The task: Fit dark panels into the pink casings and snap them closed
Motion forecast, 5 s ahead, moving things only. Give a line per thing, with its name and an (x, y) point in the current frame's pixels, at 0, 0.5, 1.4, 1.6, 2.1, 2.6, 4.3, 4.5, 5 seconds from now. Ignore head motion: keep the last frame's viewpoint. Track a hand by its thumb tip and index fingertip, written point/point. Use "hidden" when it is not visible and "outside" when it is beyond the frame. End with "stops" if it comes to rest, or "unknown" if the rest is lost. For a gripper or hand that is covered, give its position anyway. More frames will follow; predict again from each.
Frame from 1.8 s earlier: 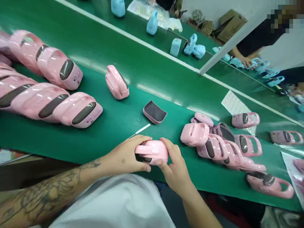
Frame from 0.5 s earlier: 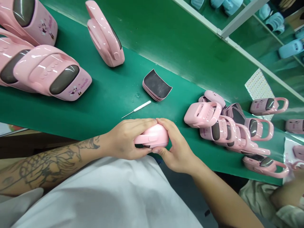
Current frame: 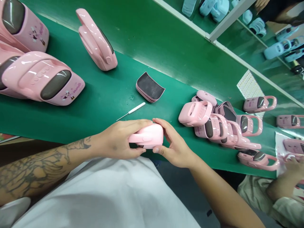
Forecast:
pink casing with handle and dark window: (148, 136) (150, 135) (149, 140) (150, 140) (151, 135) (146, 131) hidden (140, 134) (136, 142)
left hand: (143, 144)/(154, 127) (155, 147)/(158, 127) (147, 150)/(152, 133) (150, 150)/(156, 134) (150, 146)/(159, 122) (145, 143)/(148, 115) (156, 133)/(162, 132) (151, 111)/(157, 116) (133, 155)/(139, 131)
right hand: (151, 150)/(153, 119) (150, 147)/(152, 122) (145, 154)/(150, 125) (148, 150)/(150, 124) (152, 144)/(153, 118) (142, 129)/(141, 119) (132, 128)/(132, 118) (163, 120)/(142, 121) (176, 119)/(147, 119)

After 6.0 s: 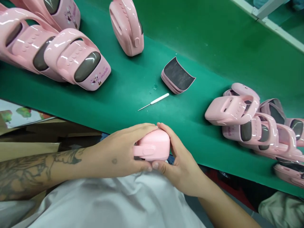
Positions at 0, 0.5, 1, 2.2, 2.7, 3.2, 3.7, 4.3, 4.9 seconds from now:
pink casing with handle and dark window: (153, 146) (157, 147) (156, 139) (160, 132) (159, 126) (157, 123) (162, 124) (163, 123) (165, 127)
left hand: (153, 161)/(160, 129) (158, 158)/(164, 133) (160, 152)/(164, 129) (159, 150)/(167, 116) (162, 143)/(164, 109) (154, 137)/(158, 102) (159, 136)/(171, 108) (154, 134)/(169, 110) (163, 148)/(175, 110)
right hand: (151, 163)/(159, 125) (152, 164)/(159, 127) (158, 159)/(161, 121) (160, 148)/(168, 112) (156, 137)/(158, 112) (156, 139)/(163, 111) (158, 137)/(166, 114) (160, 134)/(161, 115) (164, 138)/(166, 119)

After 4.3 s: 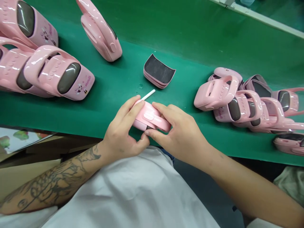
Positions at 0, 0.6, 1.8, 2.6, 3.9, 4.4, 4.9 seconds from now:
pink casing with handle and dark window: (150, 118) (154, 121) (165, 121) (165, 123) (167, 121) (167, 121) (170, 119)
left hand: (145, 131)/(150, 103) (155, 142)/(159, 103) (164, 135)/(169, 102) (169, 136)/(173, 109) (169, 137)/(173, 112) (170, 134)/(169, 105) (170, 137)/(166, 99)
right hand: (149, 129)/(146, 110) (154, 132)/(154, 114) (163, 133)/(169, 110) (167, 132)/(169, 111) (168, 130)/(167, 113) (166, 131)/(172, 109) (170, 127)/(174, 108)

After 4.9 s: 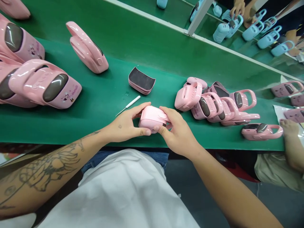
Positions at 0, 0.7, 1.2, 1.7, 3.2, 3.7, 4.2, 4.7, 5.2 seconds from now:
pink casing with handle and dark window: (154, 119) (152, 125) (150, 123) (146, 114) (119, 102) (135, 137) (137, 140) (135, 137) (137, 137)
left hand: (154, 134)/(150, 103) (155, 142)/(154, 110) (156, 138)/(154, 110) (135, 108)/(141, 98) (101, 108)/(107, 84) (133, 150)/(137, 121) (139, 151)/(142, 130) (140, 147)/(139, 127) (138, 151)/(138, 123)
right hand: (155, 126)/(157, 110) (147, 132)/(149, 113) (146, 128)/(146, 113) (150, 129)/(163, 108) (117, 126)/(134, 87) (136, 155)/(141, 122) (136, 153)/(139, 125) (136, 149)/(130, 126) (140, 153)/(140, 120)

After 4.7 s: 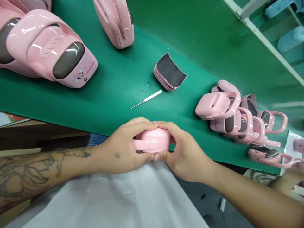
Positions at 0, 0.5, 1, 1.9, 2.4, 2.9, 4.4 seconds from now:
pink casing with handle and dark window: (153, 141) (162, 151) (168, 145) (175, 146) hidden hidden hidden
left hand: (157, 154)/(159, 130) (152, 154)/(156, 124) (157, 149)/(161, 111) (154, 143)/(156, 99) unknown
right hand: (152, 154)/(150, 127) (155, 159)/(161, 122) (171, 140)/(169, 115) (168, 148)/(181, 110) (224, 140)/(196, 77) unknown

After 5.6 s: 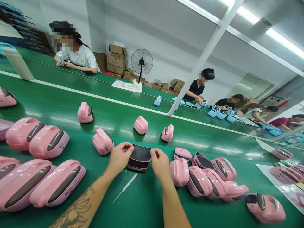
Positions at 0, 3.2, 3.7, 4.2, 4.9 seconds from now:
pink casing with handle and dark window: (141, 125) (136, 125) (140, 132) (142, 130) (128, 134)
right hand: (150, 150)/(148, 153) (137, 142)/(140, 142) (152, 125)/(132, 134) (151, 125)/(138, 130) (129, 144)/(133, 124)

